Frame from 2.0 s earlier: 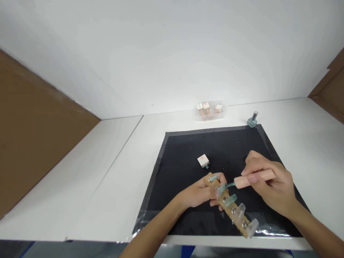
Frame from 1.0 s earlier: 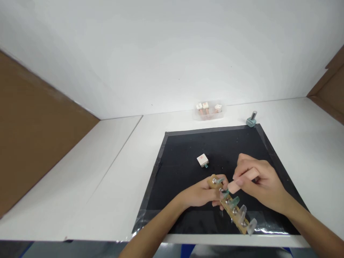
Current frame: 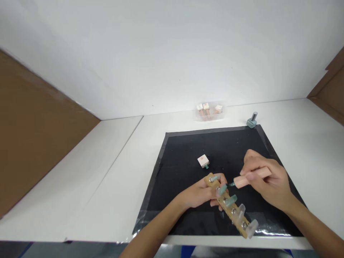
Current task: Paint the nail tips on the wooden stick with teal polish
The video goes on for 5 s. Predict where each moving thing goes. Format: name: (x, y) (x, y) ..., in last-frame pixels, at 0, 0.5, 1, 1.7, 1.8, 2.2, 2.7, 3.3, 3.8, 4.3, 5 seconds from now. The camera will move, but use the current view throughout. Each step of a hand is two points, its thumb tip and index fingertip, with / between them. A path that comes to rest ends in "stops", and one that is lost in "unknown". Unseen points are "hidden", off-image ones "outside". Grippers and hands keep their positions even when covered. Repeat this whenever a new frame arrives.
wooden stick with nail tips: (230, 206) (228, 196) (238, 200) (234, 200) stops
pink polish brush cap: (250, 178) (253, 157) (246, 154) (244, 157) (243, 157) (239, 159) (248, 155) (243, 181) (244, 182) (240, 196) (233, 181)
white square polish bottle: (203, 161) (203, 161) (203, 161) (203, 161) (203, 161) (202, 161) (200, 154) (204, 164) (196, 164) (201, 164) (199, 156)
left hand: (225, 194)/(220, 191) (219, 193)/(220, 185) (243, 208)/(231, 195) (200, 177)/(201, 167) (200, 177)/(207, 158) (204, 170)/(207, 160) (201, 157)/(199, 148) (200, 165)/(206, 156) (194, 162)/(201, 152) (196, 162)/(205, 151) (202, 158)/(206, 147)
right hand: (239, 169)/(243, 181) (248, 149)/(248, 159) (241, 148)/(241, 156) (239, 151)/(239, 158) (238, 152)/(237, 158) (236, 155)/(235, 159) (244, 155)/(241, 153) (245, 180)/(235, 183) (244, 185)/(234, 188) (236, 193)/(231, 202) (232, 180)/(226, 185)

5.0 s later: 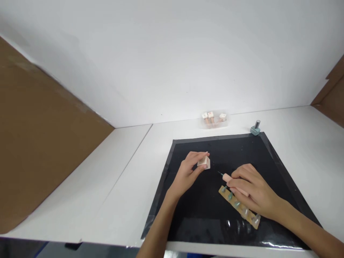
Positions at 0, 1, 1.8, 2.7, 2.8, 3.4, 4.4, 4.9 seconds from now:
pink polish brush cap: (234, 184) (232, 175) (229, 175) (229, 176) (229, 177) (226, 178) (229, 176) (229, 177)
white square polish bottle: (204, 163) (204, 163) (207, 163) (209, 165) (210, 165) (210, 167) (204, 163) (211, 167)
left hand: (206, 164)/(210, 154) (207, 164)/(208, 153) (209, 169)/(206, 154) (212, 173)/(208, 158) (212, 174)/(208, 158) (212, 176)/(208, 161) (204, 170)/(202, 155) (212, 176)/(209, 161)
right hand: (233, 183)/(228, 188) (231, 177)/(226, 176) (228, 177)/(227, 178) (227, 179)/(230, 184) (228, 178)/(231, 185) (225, 178)/(222, 180) (228, 176)/(224, 176) (225, 179)/(225, 176)

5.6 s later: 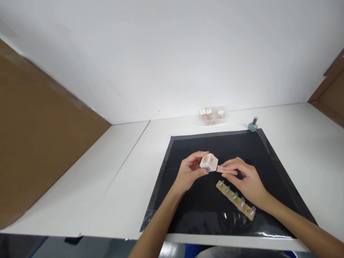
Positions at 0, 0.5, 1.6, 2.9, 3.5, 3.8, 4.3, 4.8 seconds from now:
pink polish brush cap: (226, 171) (229, 166) (231, 167) (264, 135) (246, 133) (240, 133) hidden hidden
white square polish bottle: (209, 163) (203, 156) (194, 153) (208, 160) (206, 157) (208, 159) (209, 162) (211, 166)
teal polish bottle with silver cap: (253, 125) (253, 125) (253, 125) (253, 125) (235, 143) (230, 149) hidden hidden
left hand: (210, 171)/(207, 155) (202, 159)/(203, 147) (189, 153)/(194, 145) (211, 159)/(205, 154) (209, 158)/(202, 153) (210, 162)/(204, 155) (210, 165)/(207, 160) (211, 169)/(209, 163)
right hand: (223, 174)/(223, 174) (227, 167)/(225, 165) (233, 159)/(230, 176) (262, 133)/(256, 137) unknown

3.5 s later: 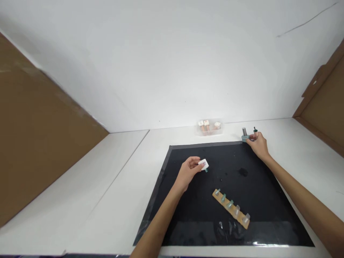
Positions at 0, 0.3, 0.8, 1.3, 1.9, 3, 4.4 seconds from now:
wooden stick with nail tips: (231, 208) (231, 208) (231, 208) (231, 208) (231, 208) (210, 176) (210, 184)
pink polish brush cap: (238, 143) (233, 142) hidden hidden (259, 191) (258, 159) (234, 172)
white square polish bottle: (204, 165) (205, 167) (206, 170) stops
teal polish bottle with silver cap: (229, 151) (225, 156) hidden hidden (215, 165) stops
left hand: (207, 163)/(200, 160) (208, 166)/(202, 162) (208, 170)/(204, 166) (209, 174)/(206, 169) (211, 207)/(215, 187) (224, 182)/(219, 179) (222, 178)/(217, 181)

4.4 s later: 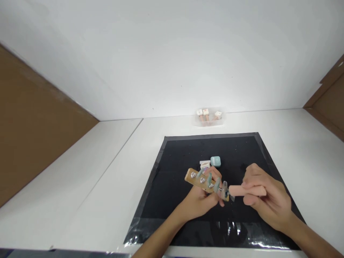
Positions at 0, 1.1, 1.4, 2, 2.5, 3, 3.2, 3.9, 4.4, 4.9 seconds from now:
wooden stick with nail tips: (209, 184) (213, 188) (213, 187) (214, 189) (214, 191) (215, 190) (213, 189) (216, 189) (214, 191) (214, 191)
pink polish brush cap: (246, 191) (249, 184) (251, 194) (256, 189) (252, 188) (253, 184) (258, 177) (249, 191) (246, 182) (246, 189)
left hand: (226, 190)/(219, 190) (230, 199)/(223, 195) (231, 197)/(223, 194) (229, 201)/(224, 197) (230, 204)/(224, 199) (231, 204)/(224, 199) (227, 202)/(222, 198) stops
right hand: (247, 198)/(243, 194) (246, 183)/(247, 186) (252, 197)/(249, 197) (253, 188)/(250, 191) (249, 184)/(249, 193) (251, 177)/(250, 183) (263, 171)/(253, 172) (250, 188)/(251, 193) (245, 169)/(245, 179) (241, 179)/(249, 189)

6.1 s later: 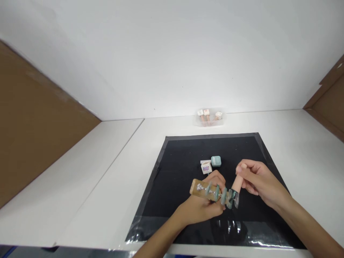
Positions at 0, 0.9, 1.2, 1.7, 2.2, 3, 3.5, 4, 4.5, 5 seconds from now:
wooden stick with nail tips: (213, 193) (207, 191) (204, 188) (203, 187) (204, 187) (210, 192) (210, 195) (210, 193) (211, 192) (212, 192)
pink polish brush cap: (238, 182) (243, 177) (238, 180) (238, 182) (244, 177) (245, 181) (251, 183) (252, 188) (253, 188) (251, 192)
left hand: (228, 202)/(222, 199) (225, 198)/(219, 197) (223, 196)/(217, 193) (220, 193)/(214, 192) (220, 193)/(215, 192) (222, 196)/(221, 196) (220, 197)/(221, 194) (219, 195)/(220, 193) stops
right hand: (231, 168)/(241, 179) (241, 170)/(242, 175) (235, 178)/(237, 178) (237, 185)/(241, 184) (244, 181)/(246, 178) (248, 178)/(241, 171) (252, 185)/(253, 182) (253, 191)/(253, 187) (255, 196)/(249, 187) (253, 202)/(246, 194)

